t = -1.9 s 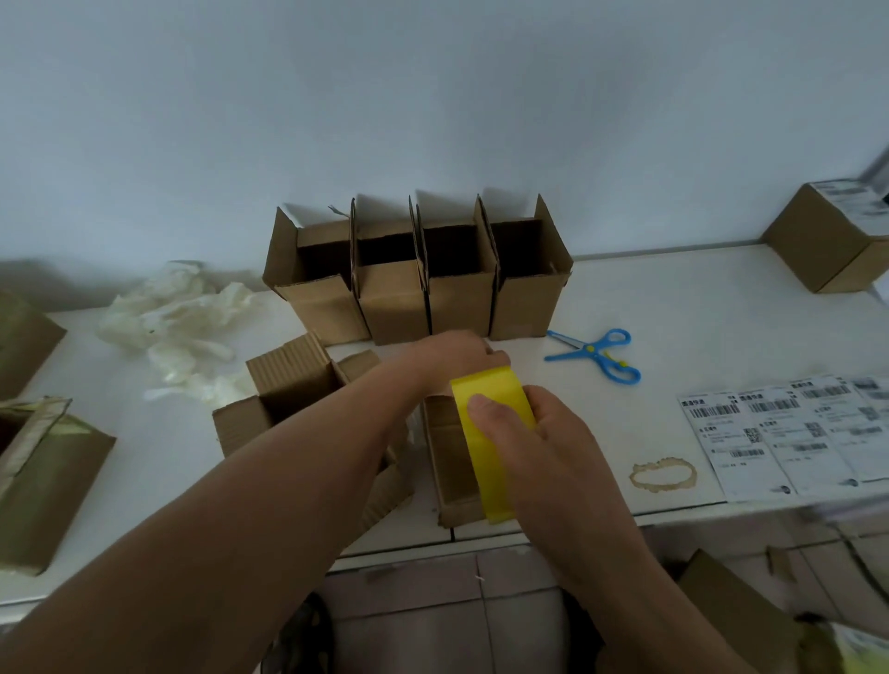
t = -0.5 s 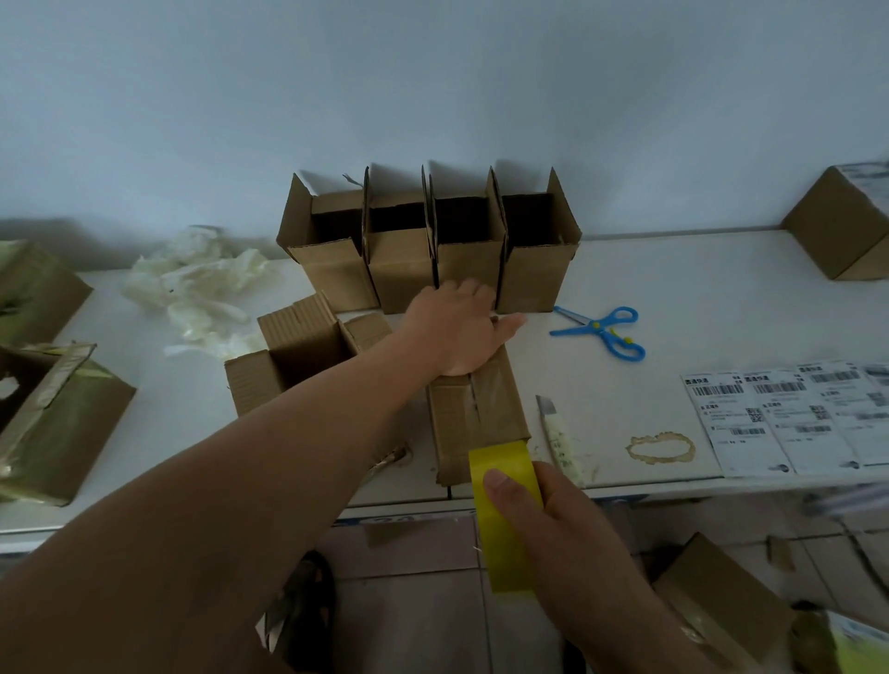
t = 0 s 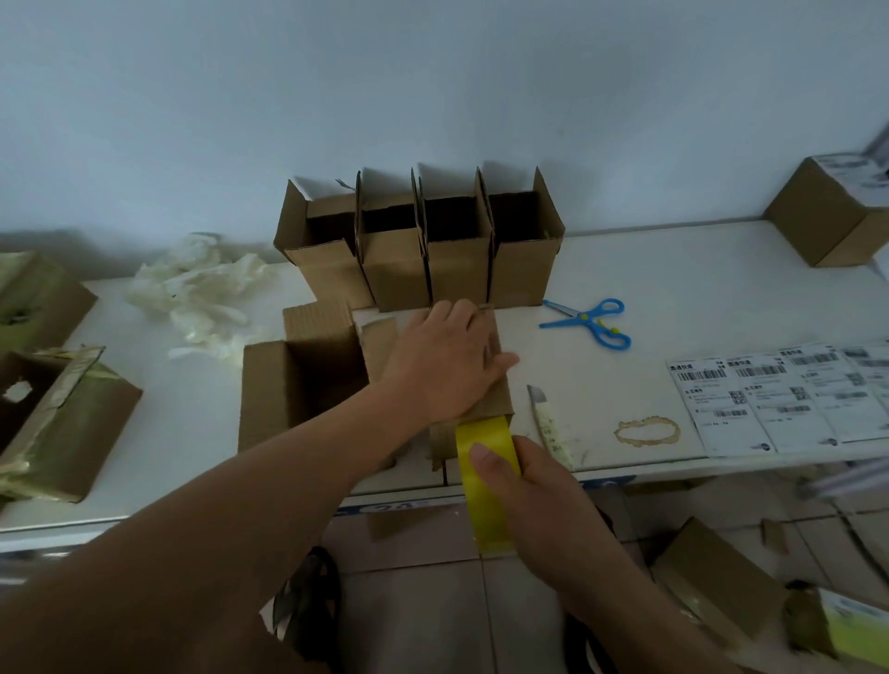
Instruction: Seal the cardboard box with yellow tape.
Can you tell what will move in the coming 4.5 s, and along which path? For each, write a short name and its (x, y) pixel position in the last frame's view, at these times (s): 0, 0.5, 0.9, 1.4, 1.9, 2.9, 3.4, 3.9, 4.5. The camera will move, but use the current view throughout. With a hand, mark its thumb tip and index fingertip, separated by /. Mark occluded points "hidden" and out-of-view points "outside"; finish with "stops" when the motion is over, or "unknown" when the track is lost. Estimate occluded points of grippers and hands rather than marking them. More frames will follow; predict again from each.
yellow tape roll: (489, 479) (491, 471) (486, 487) (483, 488) (484, 490) (488, 490) (480, 494) (484, 501) (488, 500)
small brown cardboard box: (469, 386) (469, 368) (468, 365) (471, 362) (472, 356) (465, 365) stops
white utility knife: (547, 425) (547, 425) (547, 425) (547, 425) (547, 425) (547, 425) (540, 407) (551, 402) (510, 440)
left hand: (509, 345)/(481, 321) (514, 362)/(476, 307) (526, 381)/(481, 313) (518, 396)/(481, 316) (518, 403)/(482, 310) (464, 412)/(456, 437) (473, 424)/(474, 426) (476, 433)/(477, 434) (468, 439)/(472, 426)
right hand: (477, 437)/(476, 468) (478, 448)/(479, 468) (471, 445)/(472, 468) (472, 461)/(469, 465) (471, 440)/(467, 460) (502, 413)/(486, 421) (528, 399)/(534, 441) (565, 410)/(568, 420) (505, 432)/(502, 448)

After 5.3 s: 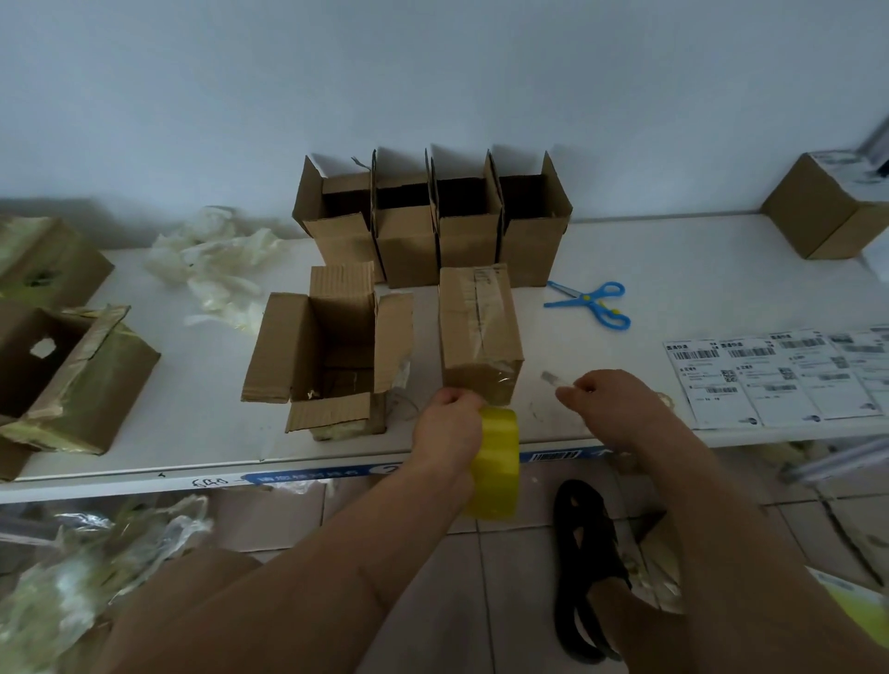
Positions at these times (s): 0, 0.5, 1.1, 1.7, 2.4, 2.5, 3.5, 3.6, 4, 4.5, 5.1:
yellow tape roll: (495, 461) (490, 462) (460, 474) (455, 447) (472, 433) (476, 437) (504, 425) (511, 427) (551, 416) (557, 386) (653, 346)
small brown cardboard box: (481, 332) (481, 332) (478, 333) (478, 310) stops
white utility knife: (558, 384) hidden hidden hidden (538, 373) stops
left hand: (475, 396)/(480, 392) (474, 392)/(477, 387) (459, 402)/(468, 403) (455, 374)/(465, 376) (477, 383)/(490, 379) (482, 389)/(497, 381) (502, 381)/(507, 380) (511, 381)/(515, 380) (569, 434)/(537, 362) (603, 408)/(580, 342) (640, 393)/(672, 355)
right hand: (558, 385)/(570, 406) (480, 345)/(475, 315) (470, 380)/(478, 337) (507, 335)/(510, 326) (499, 386)/(496, 391) (505, 384)/(497, 395) (519, 394)/(527, 362) (523, 400)/(521, 383) (568, 382)/(563, 387) (614, 364)/(607, 358) (719, 381)/(729, 380)

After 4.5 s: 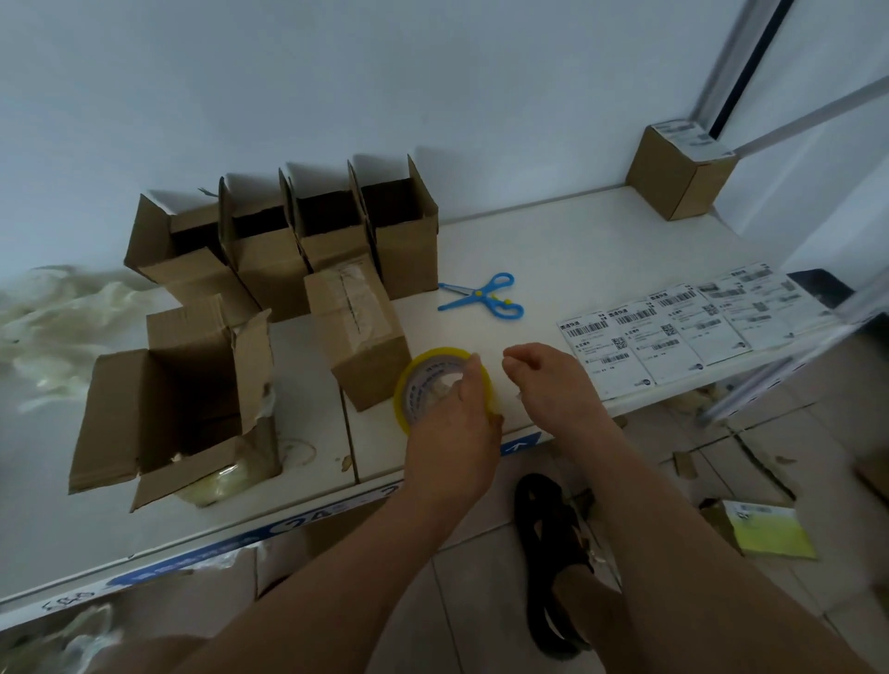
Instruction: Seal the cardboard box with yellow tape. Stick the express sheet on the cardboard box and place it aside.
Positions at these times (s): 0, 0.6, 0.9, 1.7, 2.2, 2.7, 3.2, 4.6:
yellow tape roll: (443, 393) (531, 335) (542, 346) (534, 344) stops
small brown cardboard box: (357, 331) (357, 331) (357, 331) (357, 331) (363, 314) (398, 326) (394, 340) (395, 340)
white express label: (606, 354) (606, 354) (606, 354) (606, 354) (606, 329) (617, 317) (611, 348) (507, 272)
left hand: (501, 404)/(466, 341) (539, 379)/(561, 335) (543, 387)/(566, 359) (444, 350)/(417, 301) (424, 340)/(400, 309) (453, 356)/(434, 320) (580, 396)/(561, 360) (398, 298)/(396, 284)
right hand: (507, 356)/(501, 350) (609, 351)/(620, 347) (600, 364)/(630, 358) (610, 352)/(641, 359) (638, 341)/(632, 348) (643, 322)/(640, 323) (623, 336)/(623, 349) (534, 268)/(529, 275)

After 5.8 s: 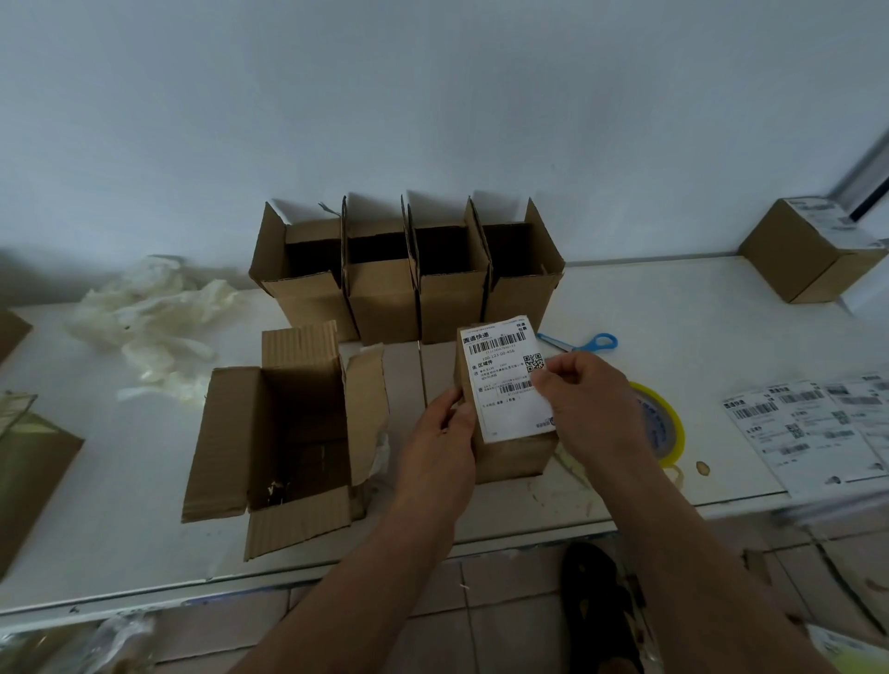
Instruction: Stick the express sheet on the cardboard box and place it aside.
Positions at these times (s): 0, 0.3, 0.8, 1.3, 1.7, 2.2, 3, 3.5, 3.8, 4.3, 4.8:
small brown cardboard box: (506, 406) (506, 406) (503, 407) (504, 405) (504, 405) (504, 404) (510, 411) (513, 410) (516, 411) (518, 407) (556, 393)
white express label: (507, 378) (507, 378) (511, 369) (506, 376) (507, 378) (500, 379) (512, 386) (511, 385) (516, 386) (521, 383) (577, 366)
left hand: (464, 396)/(478, 386) (466, 395)/(473, 376) (462, 394)/(470, 376) (466, 397)/(475, 377) (490, 402)/(483, 385) (488, 402)/(485, 387) (489, 403)/(475, 382) (487, 403)/(484, 388) (489, 406)/(494, 396) (484, 398)/(488, 388) (532, 454)/(511, 391)
right hand: (537, 362)/(539, 368) (539, 364)/(542, 365) (541, 360)/(541, 364) (534, 361)/(538, 367) (541, 365)/(544, 368) (505, 337)/(532, 309) (500, 317)/(502, 334) (504, 313)/(529, 306) (516, 357)/(524, 356) (528, 405)/(530, 393) (575, 391)/(575, 390)

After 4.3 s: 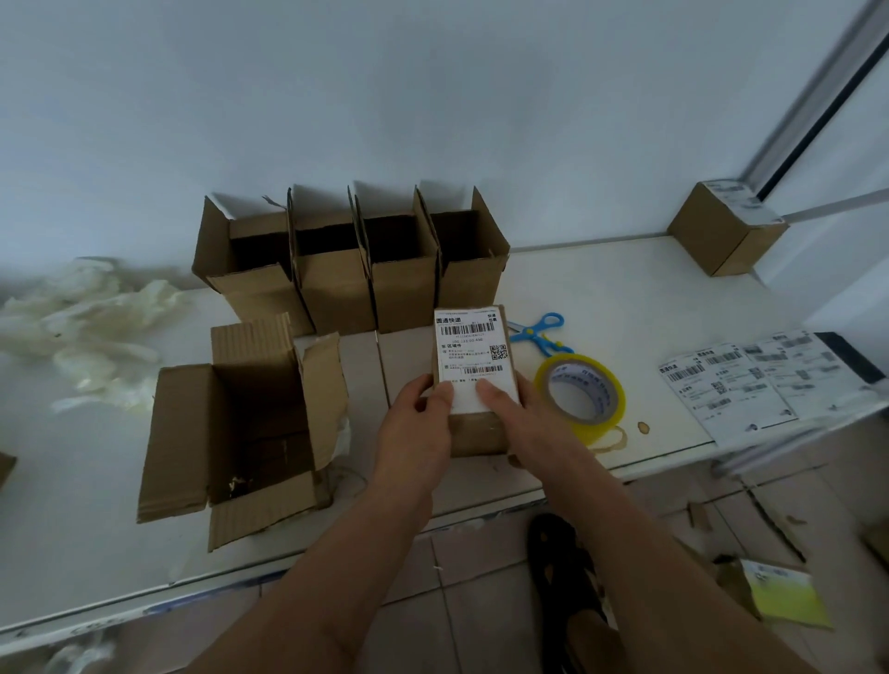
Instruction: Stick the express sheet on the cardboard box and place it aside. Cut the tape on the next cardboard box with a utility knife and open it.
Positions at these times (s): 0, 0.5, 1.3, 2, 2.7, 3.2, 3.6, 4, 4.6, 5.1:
small brown cardboard box: (474, 384) (506, 364) (698, 240) (704, 228) (689, 231) stops
white express label: (474, 359) (508, 335) (702, 212) (706, 213) (703, 205) stops
left hand: (441, 377)/(445, 368) (487, 423)/(465, 367) (682, 264)/(672, 258) (683, 258)/(671, 252) (655, 261)/(640, 262) (505, 371)/(489, 383) (287, 391)/(297, 404) (92, 413)/(99, 424) outside outside
right hand: (483, 381)/(485, 370) (523, 362)/(525, 363) (725, 224)/(709, 249) (730, 217)/(723, 244) (695, 266)/(688, 284) (558, 328)/(554, 340) (370, 392)/(379, 400) (196, 372)/(230, 381) outside outside

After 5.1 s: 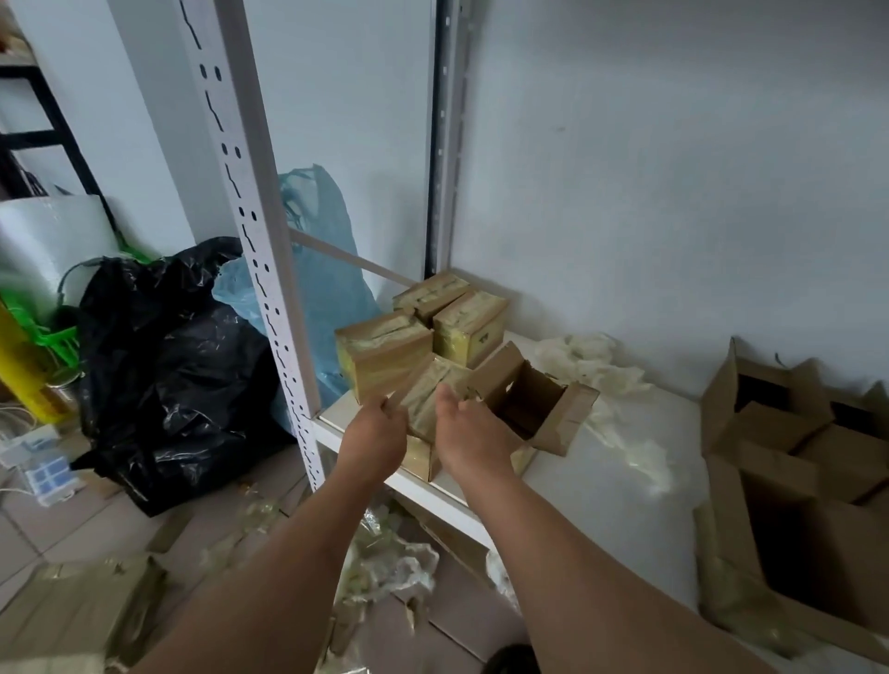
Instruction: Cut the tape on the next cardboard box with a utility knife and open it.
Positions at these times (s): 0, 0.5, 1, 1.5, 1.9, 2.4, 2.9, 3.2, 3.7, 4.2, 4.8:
cardboard box wrapped in yellowish tape: (424, 414) (428, 409) (725, 445) outside outside (861, 628) (837, 627) (857, 645) (852, 636) (862, 639) (876, 645)
open cardboard box with spread flaps: (799, 556) (799, 556) (799, 556) (799, 556) (799, 556) (762, 497) (744, 484) stops
left hand: (400, 405)/(396, 406) (417, 409)/(398, 395) (798, 486)/(699, 418) outside outside (885, 585)/(845, 574) (882, 576)/(834, 545) outside outside outside outside
right hand: (464, 388)/(452, 401) (454, 389)/(459, 409) (841, 450)/(797, 449) outside outside outside outside outside outside outside outside

